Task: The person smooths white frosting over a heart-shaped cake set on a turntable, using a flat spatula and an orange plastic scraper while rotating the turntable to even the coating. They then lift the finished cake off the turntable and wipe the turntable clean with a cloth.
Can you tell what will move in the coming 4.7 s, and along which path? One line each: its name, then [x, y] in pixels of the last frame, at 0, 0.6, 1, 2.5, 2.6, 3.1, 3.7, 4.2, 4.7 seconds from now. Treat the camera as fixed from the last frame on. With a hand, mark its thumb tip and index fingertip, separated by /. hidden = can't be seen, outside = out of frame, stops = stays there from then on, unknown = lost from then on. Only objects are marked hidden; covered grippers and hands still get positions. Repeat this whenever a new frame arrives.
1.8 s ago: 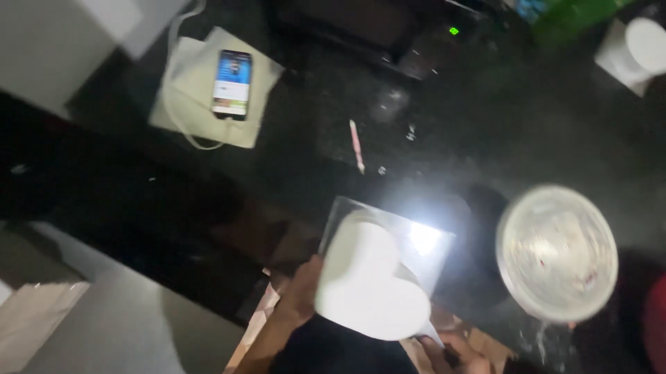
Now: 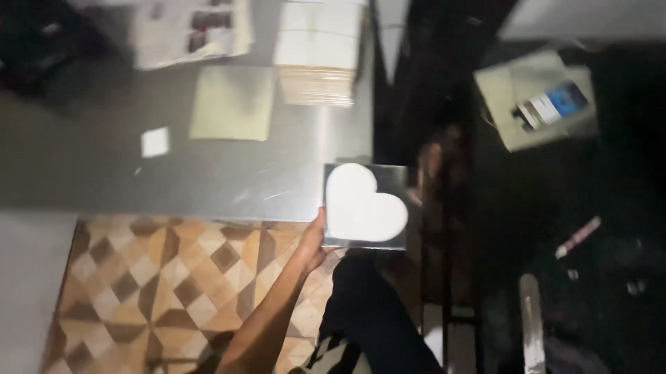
white heart-shaped cake on square board: [362, 206] [261, 191] [252, 193] hidden hidden hidden hidden hidden hidden
dark grey cloth: hidden hidden [547, 319] outside outside outside outside outside outside
left hand: [323, 211]/[342, 214] [243, 227]/[251, 217] [506, 337]/[508, 339] outside outside outside outside outside outside

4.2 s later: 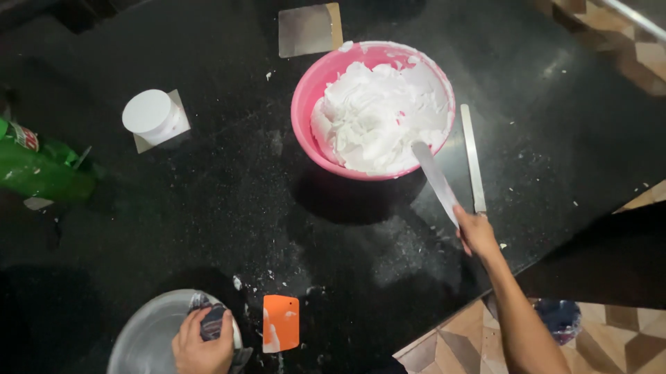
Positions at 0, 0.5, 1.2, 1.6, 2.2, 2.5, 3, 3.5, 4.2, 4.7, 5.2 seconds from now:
flat metal spatula with black handle: [443, 192] [235, 281] [349, 299] [285, 327] stops
dark grey cloth: [213, 322] [290, 269] outside outside outside outside outside [272, 304] [392, 344] [301, 264] outside
orange plastic scraper: [280, 323] [280, 323] [280, 323] [280, 323] [418, 363] outside [400, 307] [371, 209] [371, 209] [371, 209] hidden
round silver cake turntable: [174, 348] outside outside outside outside outside stops
left hand: [226, 313]/[209, 309] [284, 267]/[274, 260] outside outside outside outside outside [291, 285]/[268, 287] [422, 347]/[409, 337] [316, 265]/[308, 262] outside/[284, 373]
right hand: [457, 207]/[460, 235] [322, 306]/[320, 291] [408, 302]/[409, 289] [314, 334]/[319, 296] [452, 331]/[458, 326] outside [446, 284]/[442, 274] [449, 247]/[448, 218] [431, 251]/[421, 239] [421, 250]/[410, 237] [320, 372]/[298, 337]

